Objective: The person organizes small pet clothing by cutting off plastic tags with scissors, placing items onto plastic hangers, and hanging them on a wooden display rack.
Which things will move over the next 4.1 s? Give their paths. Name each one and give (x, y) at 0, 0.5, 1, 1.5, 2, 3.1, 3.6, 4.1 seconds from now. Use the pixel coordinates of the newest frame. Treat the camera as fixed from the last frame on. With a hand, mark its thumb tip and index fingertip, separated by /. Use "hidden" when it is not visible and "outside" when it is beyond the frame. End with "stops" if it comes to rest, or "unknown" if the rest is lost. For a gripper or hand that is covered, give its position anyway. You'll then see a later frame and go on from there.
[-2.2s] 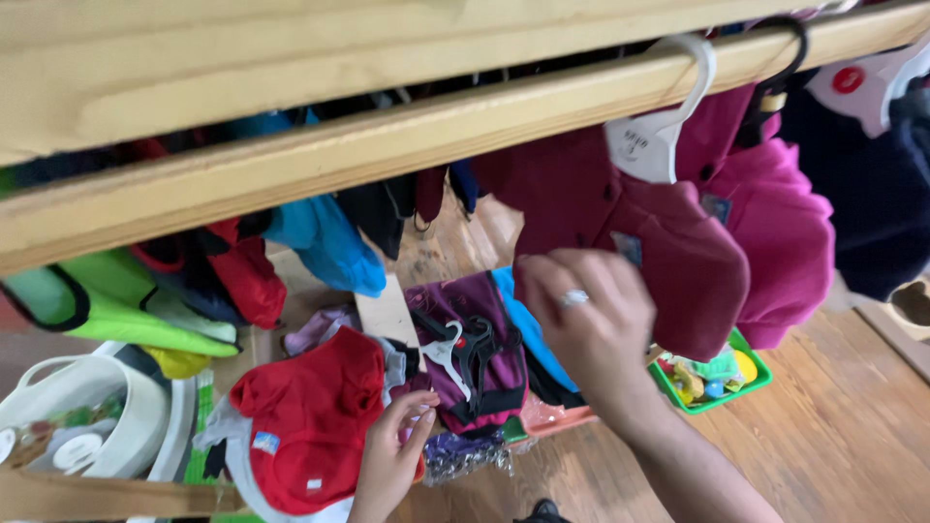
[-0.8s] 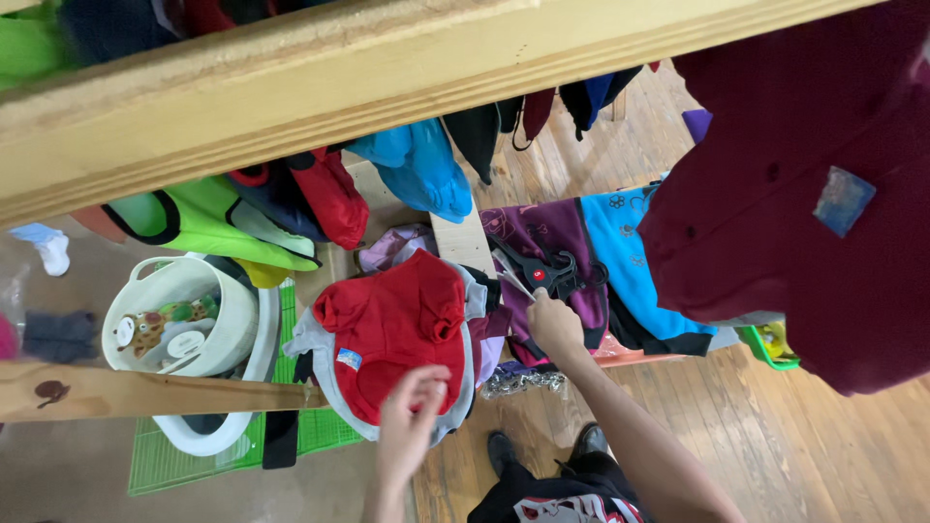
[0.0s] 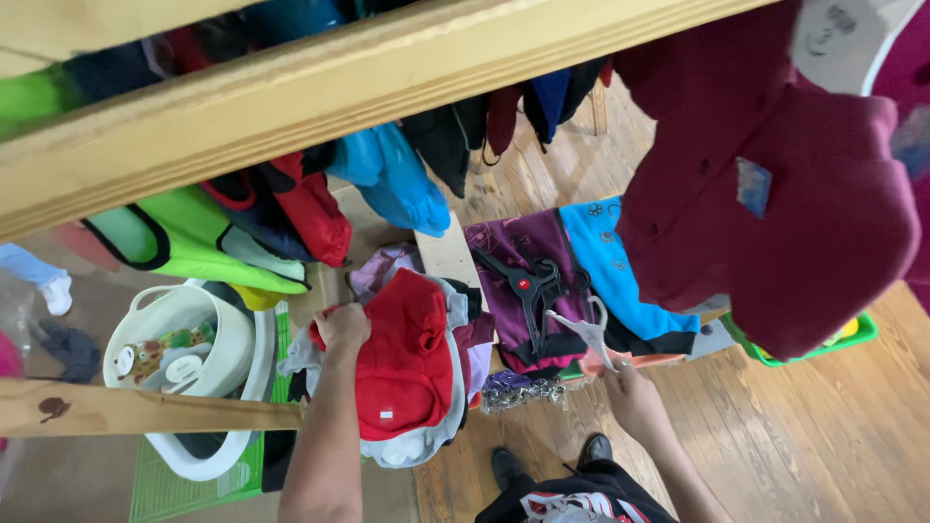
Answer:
white plastic hanger: (590, 334) (604, 332) (585, 321) (600, 341) (675, 341) (655, 359) (622, 381) (556, 367)
red pet shirt: (398, 353) (390, 349) (404, 354) (414, 353) (498, 361) (509, 386) (536, 404) (542, 402)
left hand: (370, 318)/(360, 324) (357, 308)/(344, 316) (379, 317)/(383, 315) (392, 310)/(402, 299) (465, 332)/(480, 334) (498, 351)/(521, 353) (538, 386)/(545, 374) (527, 374)/(528, 364)
right hand: (607, 372)/(600, 367) (629, 374)/(618, 382) (613, 354)/(603, 367) (628, 365)/(627, 393) (681, 364)/(701, 402) (673, 376)/(646, 382) (640, 396)/(616, 399) (570, 382)/(557, 369)

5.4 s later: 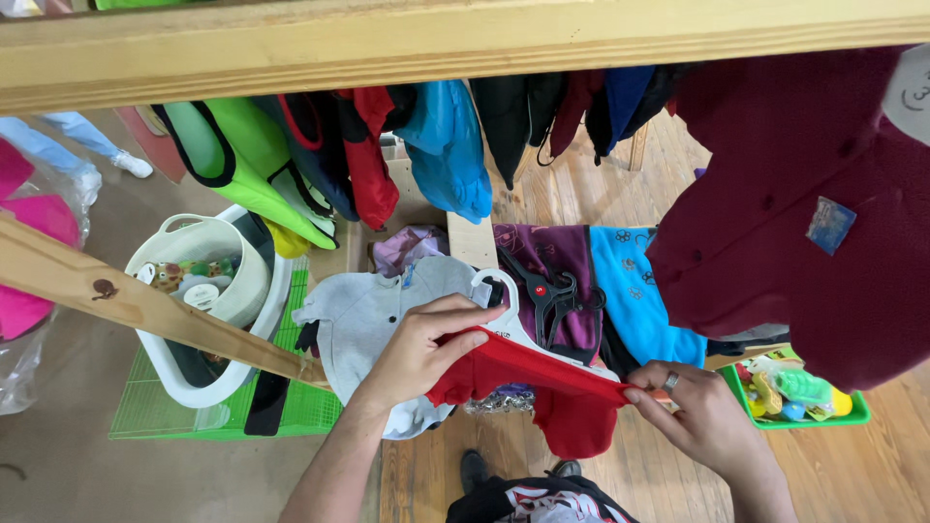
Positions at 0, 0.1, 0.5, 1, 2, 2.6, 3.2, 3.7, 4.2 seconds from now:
white plastic hanger: (504, 323) (509, 328) (507, 328) (549, 350) (636, 301) (822, 158) (862, 62) (878, 81) (878, 81)
red pet shirt: (541, 385) (544, 384) (531, 392) (550, 394) (573, 347) (650, 209) (690, 183) (746, 223) (746, 223)
left hand: (485, 335)/(505, 308) (488, 340)/(509, 309) (480, 338)/(510, 310) (506, 354)/(550, 344) (489, 320)/(496, 282) (493, 330)/(502, 295) (492, 327)/(504, 295) (496, 340)/(507, 312) (493, 369)/(506, 339)
right hand: (633, 393)/(631, 394) (634, 393)/(635, 390) (626, 386)/(618, 391) (605, 388)/(608, 387) (637, 317)/(639, 336) (805, 181)/(804, 205) (839, 97)/(830, 127) (814, 139)/(838, 116) (542, 278)/(548, 289)

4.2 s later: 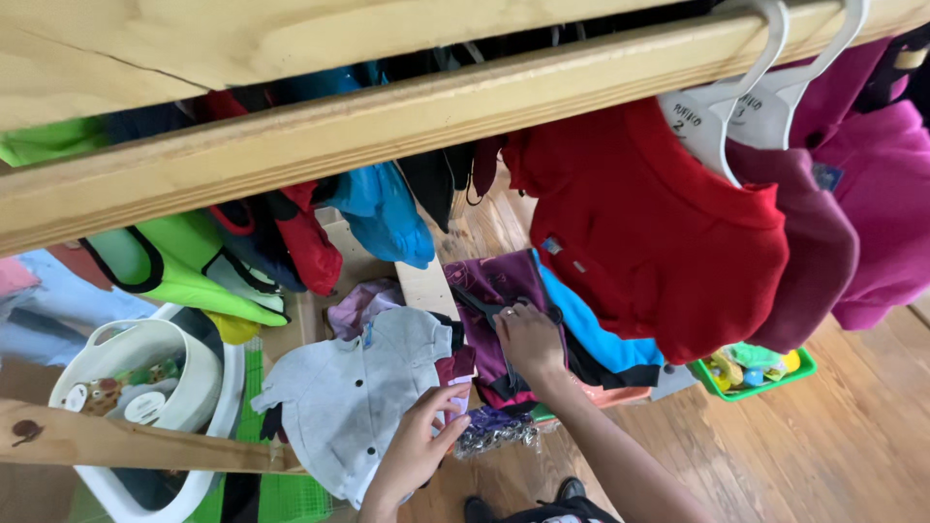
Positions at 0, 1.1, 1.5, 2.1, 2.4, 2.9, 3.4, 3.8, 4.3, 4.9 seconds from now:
black hanger with red size sticker: (488, 311) (514, 303) (522, 291) (537, 319) (519, 323) (501, 329) (557, 340) (527, 340) (542, 354) (584, 359)
grey buttoned pet shirt: (356, 395) (356, 395) (356, 395) (356, 395) (356, 395) (356, 395) (368, 380) (352, 391) (309, 423) (496, 440)
left hand: (466, 417)/(472, 383) (450, 459)/(454, 433) (469, 443)/(471, 414) (473, 375)/(470, 359) (411, 361)/(412, 352) (363, 333)/(350, 324) (354, 330)/(354, 332) (348, 320)/(350, 317) (361, 346)/(381, 322) (479, 415)/(493, 431)
right hand: (495, 314)/(503, 323) (502, 353)/(509, 350) (519, 347)/(519, 342) (554, 363)/(557, 356) (551, 365)/(544, 368) (551, 369)/(546, 375) (595, 373)/(589, 372) (575, 362)/(566, 368) (579, 356)/(581, 376) (617, 357)/(619, 402)

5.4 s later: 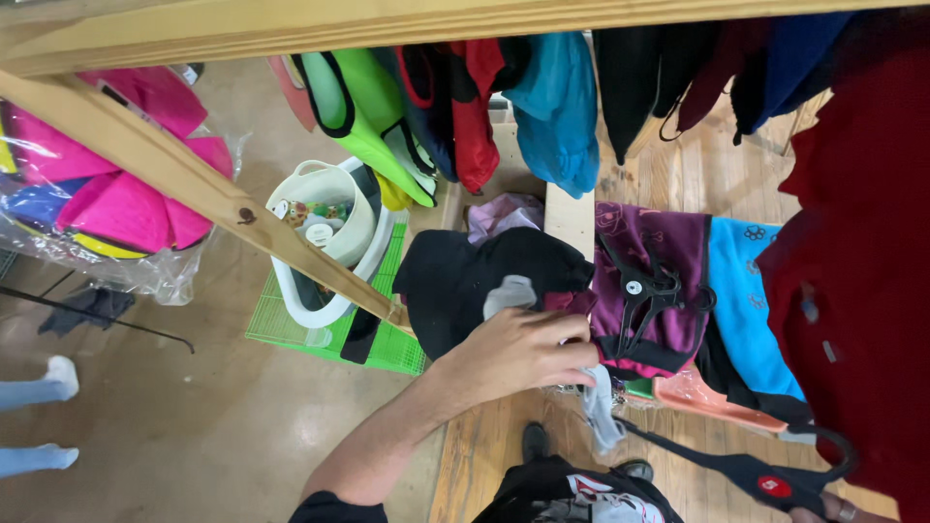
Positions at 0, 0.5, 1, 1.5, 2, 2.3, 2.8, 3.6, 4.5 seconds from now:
black hanger with red size sticker: (772, 484) (828, 473) (769, 480) (665, 407) (651, 417) (650, 424) (609, 365) (589, 377) (690, 360)
grey buttoned pet shirt: (597, 404) (596, 404) (574, 446) (624, 469) (588, 461) (601, 453) (598, 417) (623, 406) (606, 371)
left hand: (594, 375)/(591, 360) (599, 387)/(588, 371) (621, 423)/(600, 396) (659, 454)/(641, 424) (651, 429)/(646, 395) (629, 425)/(651, 399) (594, 360)/(601, 357) (576, 365)/(573, 363) (564, 354)/(573, 334)
right hand: (918, 489)/(901, 470) (873, 488)/(879, 478) (782, 498)/(797, 495) (657, 454)/(659, 478) (621, 447)/(649, 474) (620, 446)/(646, 471) (650, 479)/(684, 491) (714, 453)/(724, 444) (718, 376)/(753, 414)

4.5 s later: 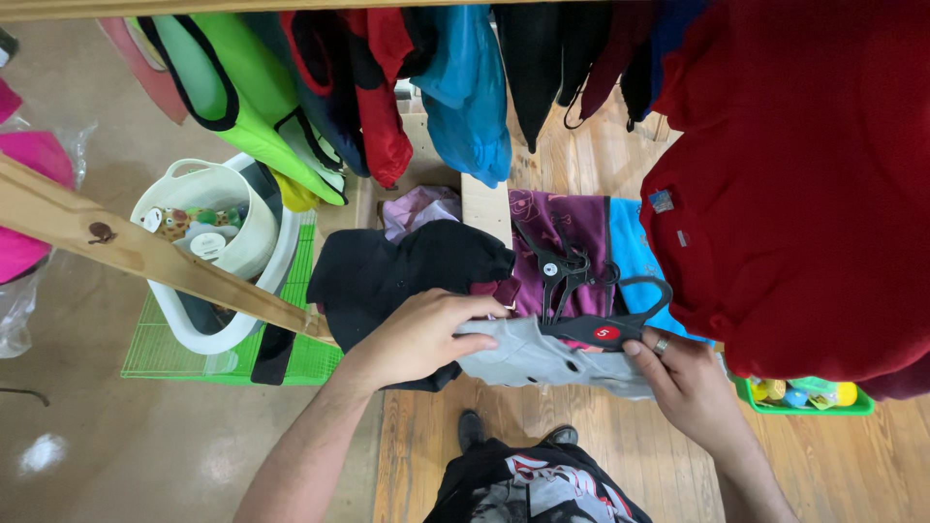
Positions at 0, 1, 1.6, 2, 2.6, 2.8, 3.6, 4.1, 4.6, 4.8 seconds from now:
black hanger with red size sticker: (604, 333) (785, 175) (832, 82) (819, 87) (839, 78) (849, 83) stops
grey buttoned pet shirt: (541, 359) (641, 213) (679, 203) (668, 209) (693, 201) (637, 235) stops
black pet shirt: (400, 276) (400, 276) (400, 276) (400, 276) (400, 276) (400, 276) (400, 276) (400, 276) (400, 276) (431, 277)
left hand: (495, 346)/(502, 325) (480, 300)/(483, 258) (499, 313)/(507, 279) (499, 336)/(511, 304) (463, 360)/(471, 336) (466, 355)/(473, 334) (464, 364)/(470, 348) (411, 284)/(407, 271) (382, 260)/(378, 244) (374, 247)/(371, 235)
right hand: (632, 345)/(662, 375) (826, 214)/outside (876, 108)/outside (873, 114)/outside (899, 140)/outside (884, 177)/(929, 109) (541, 356)/(534, 354) (556, 426)/(548, 416) (611, 383)/(610, 376) (599, 344)/(604, 349)

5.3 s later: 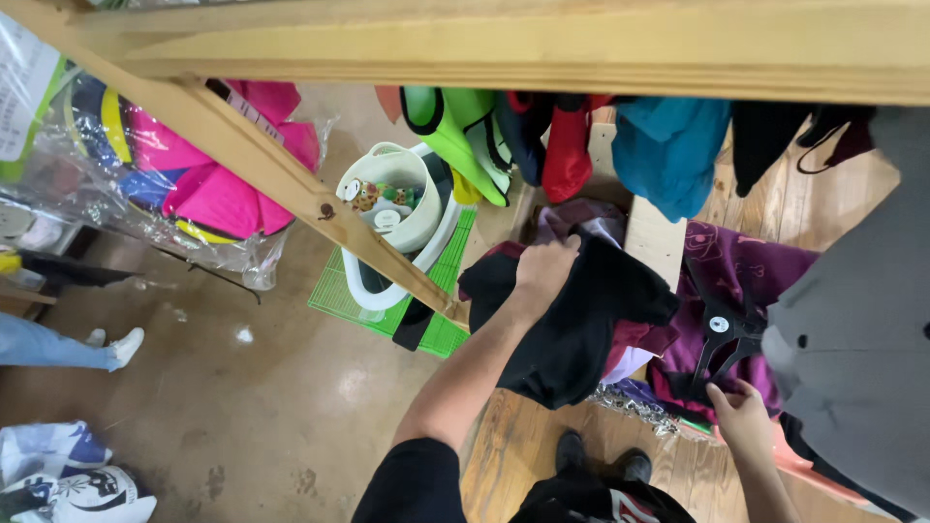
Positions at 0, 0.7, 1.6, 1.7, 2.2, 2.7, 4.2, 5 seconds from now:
black pet shirt: (570, 320) (507, 331) (574, 425) (584, 425) (599, 428) (589, 429) (500, 439) (522, 419)
black hanger with white size sticker: (719, 325) (711, 320) (716, 322) (718, 322) (725, 324) (728, 313) (655, 422) (641, 522)
left hand: (573, 255)/(568, 248) (595, 271)/(583, 268) (560, 437)/(562, 419) (559, 441)/(562, 424) (558, 444)/(560, 427) (548, 443)/(550, 429) (509, 434)/(524, 425) (578, 445)/(584, 440)
right hand: (712, 384)/(734, 380) (703, 369)/(738, 365) (696, 358)/(714, 367) (694, 353)/(711, 362) (697, 338)/(717, 324) (701, 343)/(736, 322) (724, 436)/(699, 432) (732, 499)/(705, 507)

